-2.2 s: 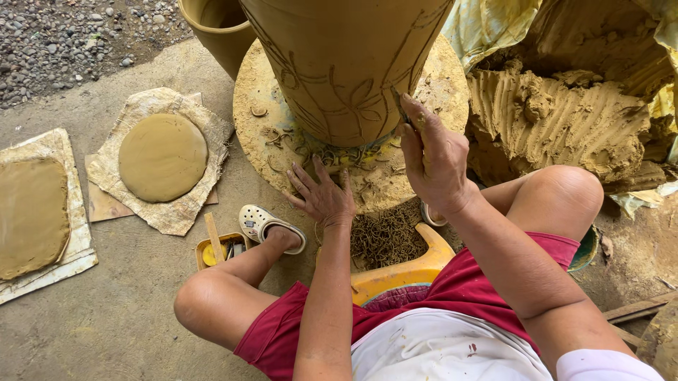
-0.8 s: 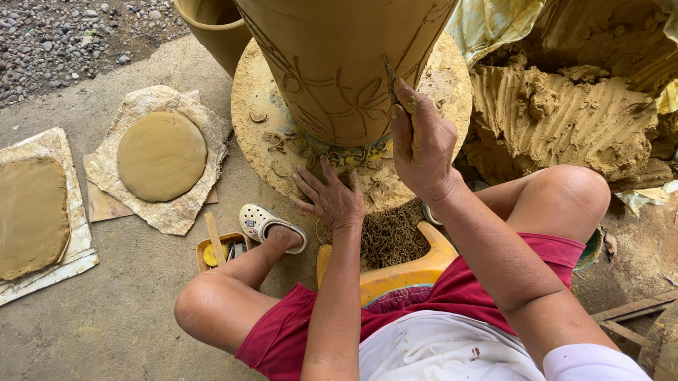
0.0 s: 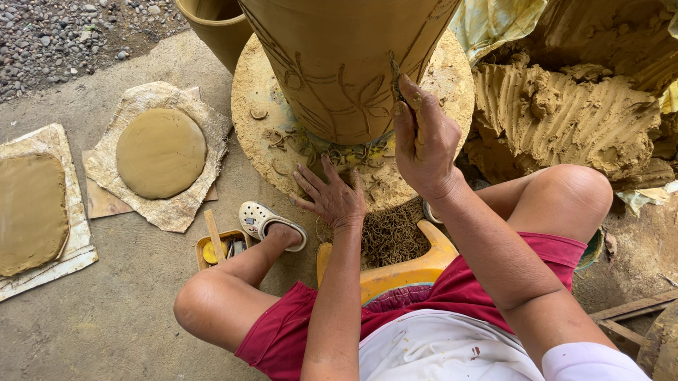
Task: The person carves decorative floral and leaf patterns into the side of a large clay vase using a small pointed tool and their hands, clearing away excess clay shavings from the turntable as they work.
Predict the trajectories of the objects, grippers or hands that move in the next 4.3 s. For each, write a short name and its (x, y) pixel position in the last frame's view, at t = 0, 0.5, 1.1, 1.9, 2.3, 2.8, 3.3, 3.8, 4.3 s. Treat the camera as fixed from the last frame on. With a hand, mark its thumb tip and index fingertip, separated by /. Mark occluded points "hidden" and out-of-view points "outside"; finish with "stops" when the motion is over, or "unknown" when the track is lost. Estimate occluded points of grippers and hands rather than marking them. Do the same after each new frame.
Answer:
pointed carving tool: (406, 102) (403, 104) (408, 116) (405, 116) (419, 124) (415, 104) (411, 136) (397, 128) (401, 129)
right hand: (403, 106)/(431, 90) (406, 108)/(404, 84) (408, 115)/(406, 91) (406, 117)/(402, 96) (420, 119)/(415, 98) (416, 102)/(410, 78) (408, 134)/(409, 116) (391, 129)/(393, 107) (397, 133)/(396, 116)

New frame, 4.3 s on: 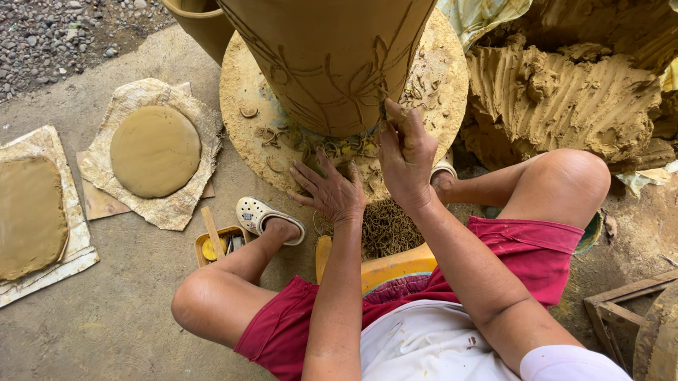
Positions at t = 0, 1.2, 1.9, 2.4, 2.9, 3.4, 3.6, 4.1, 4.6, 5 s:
pointed carving tool: (392, 121) (396, 144) (423, 193) (550, 146) (459, 132) (427, 105) (427, 103) (445, 97) (468, 98) (463, 119)
large carved clay vase: (329, 57) (329, 57) (337, 73) (345, 65) (339, 58) stops
round pottery turntable: (343, 98) (343, 98) (342, 105) (349, 111) (341, 111) (335, 108) stops
left hand: (353, 164)/(317, 149) (344, 161)/(310, 147) (351, 183)/(318, 161) (366, 178)/(334, 149) (350, 170)/(312, 151) (340, 173)/(304, 146) (339, 171)/(303, 145) stops
right hand: (387, 125)/(386, 107) (391, 139)/(390, 123) (419, 194)/(410, 177) (573, 137)/(527, 144) (427, 104)/(418, 111) (394, 85)/(395, 89) (397, 82)/(397, 88) (396, 72)/(400, 75) (430, 62)/(430, 69) (424, 88)/(427, 91)

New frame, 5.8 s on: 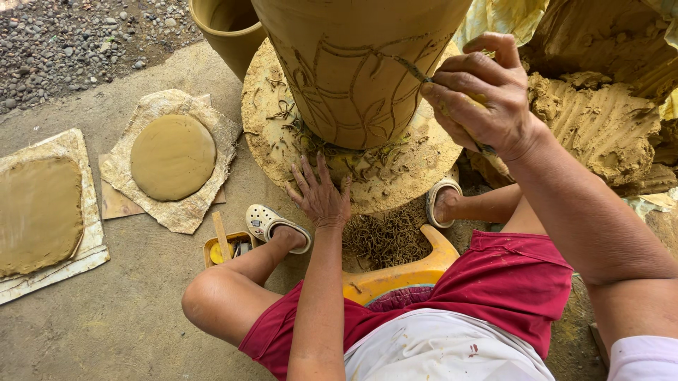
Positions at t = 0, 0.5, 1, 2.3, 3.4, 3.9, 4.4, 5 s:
pointed carving tool: (450, 108) (487, 131) (427, 122) (421, 131) (444, 197) (441, 215) (495, 219) (466, 227)
large carved clay vase: (358, 65) (358, 65) (358, 65) (358, 65) (360, 62) (366, 71) (365, 78) (365, 104)
round pottery turntable: (356, 113) (356, 113) (356, 113) (356, 113) (359, 117) (362, 130) (366, 112) (360, 115)
left hand: (348, 176)/(318, 153) (353, 177)/(321, 154) (359, 176)/(327, 155) (362, 178)/(330, 158) (374, 183)/(340, 163) (392, 201)/(378, 178) (363, 211)/(337, 175) (333, 203)/(290, 163)
right hand: (431, 90)/(424, 91) (461, 99)/(463, 103) (407, 97)/(410, 95) (410, 102)/(413, 100) (401, 173)/(403, 174) (410, 204)/(409, 197) (461, 217)/(462, 198) (451, 241)/(436, 195)

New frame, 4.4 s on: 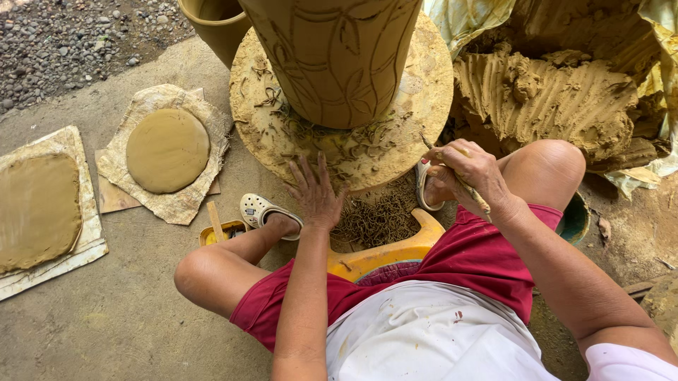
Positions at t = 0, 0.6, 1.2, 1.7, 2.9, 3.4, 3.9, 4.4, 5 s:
pointed carving tool: (458, 176) (436, 189) (395, 145) (379, 137) (394, 179) (469, 169) (413, 146) (390, 147) (382, 160)
large carved clay vase: (335, 55) (337, 80) (330, 78) (328, 72) (320, 77) (356, 71) (352, 59) (344, 49) (344, 49)
round pottery turntable: (341, 90) (336, 95) (323, 87) (318, 85) (316, 90) (362, 91) (361, 79) stops
left hand: (348, 190)/(320, 155) (318, 183)/(276, 146) (351, 161)/(323, 130) (322, 144)/(286, 127) (348, 156)/(330, 140) (321, 145)/(305, 139) (323, 147)/(298, 131) (328, 150)/(305, 136) (329, 150)/(306, 136)
right hand: (428, 177)/(427, 159) (424, 204)/(407, 161) (374, 127)/(369, 125) (360, 127)/(355, 124) (395, 184)/(379, 166) (469, 160)/(468, 137) (418, 142)/(413, 126) (394, 144)/(390, 129) (386, 151)/(379, 139)

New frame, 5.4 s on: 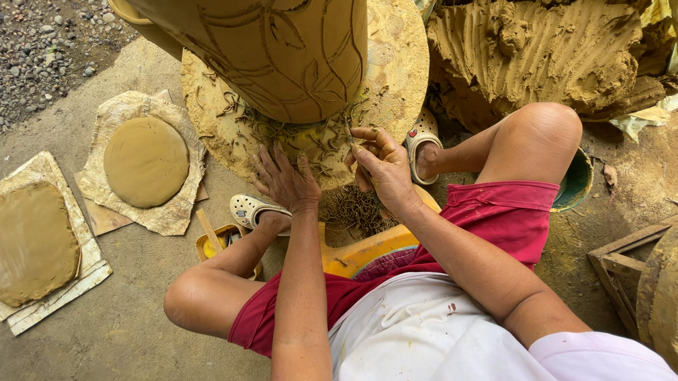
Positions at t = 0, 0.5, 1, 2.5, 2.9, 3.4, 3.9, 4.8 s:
pointed carving tool: (357, 157) (361, 162) (377, 128) (373, 89) (358, 122) (349, 126) (351, 130) (373, 141)
large carved clay vase: (278, 53) (278, 53) (277, 53) (276, 54) (276, 54) (276, 54) (282, 55) (272, 73)
round pottery turntable: (305, 76) (305, 76) (302, 74) (300, 72) (299, 75) (298, 77) (298, 77) (266, 94)
left hand: (301, 153)/(275, 141) (309, 156)/(305, 140) (313, 155)/(299, 144) (320, 153)/(300, 140) (321, 154)/(298, 141) (321, 158)/(295, 141) (312, 160)/(290, 143) (306, 154)/(266, 144)
right hand: (358, 148)/(354, 133) (358, 148)/(355, 129) (378, 107)/(380, 88) (374, 69)/(375, 52) (362, 106)/(367, 89) (350, 107)/(352, 91) (351, 114)/(358, 94) (335, 140)/(338, 126)

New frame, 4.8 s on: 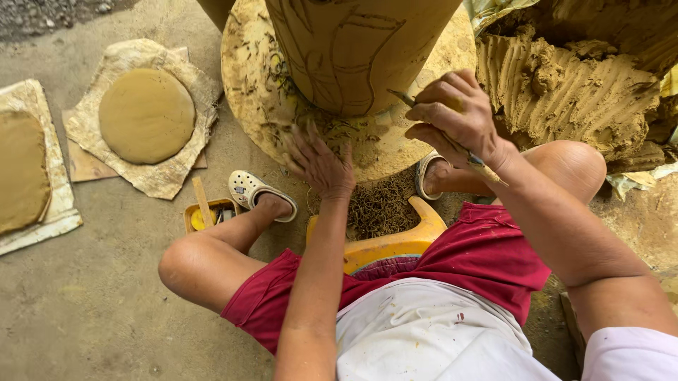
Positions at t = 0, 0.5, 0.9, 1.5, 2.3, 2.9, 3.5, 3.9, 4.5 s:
pointed carving tool: (447, 137) (421, 130) (410, 112) (412, 113) (426, 115) (449, 118) (398, 124) (405, 123) (456, 121)
left hand: (350, 139)/(311, 120) (329, 133)/(290, 115) (325, 127)/(286, 111) (323, 126)/(285, 111) (318, 124)/(284, 111) stops
right hand: (409, 128)/(415, 115) (384, 107)/(384, 105) (376, 94)/(377, 85) (381, 88)/(379, 86) (394, 94)/(393, 91) (423, 89)/(428, 96) (378, 96)/(383, 101) (386, 95)/(385, 100) (421, 97)/(424, 97)

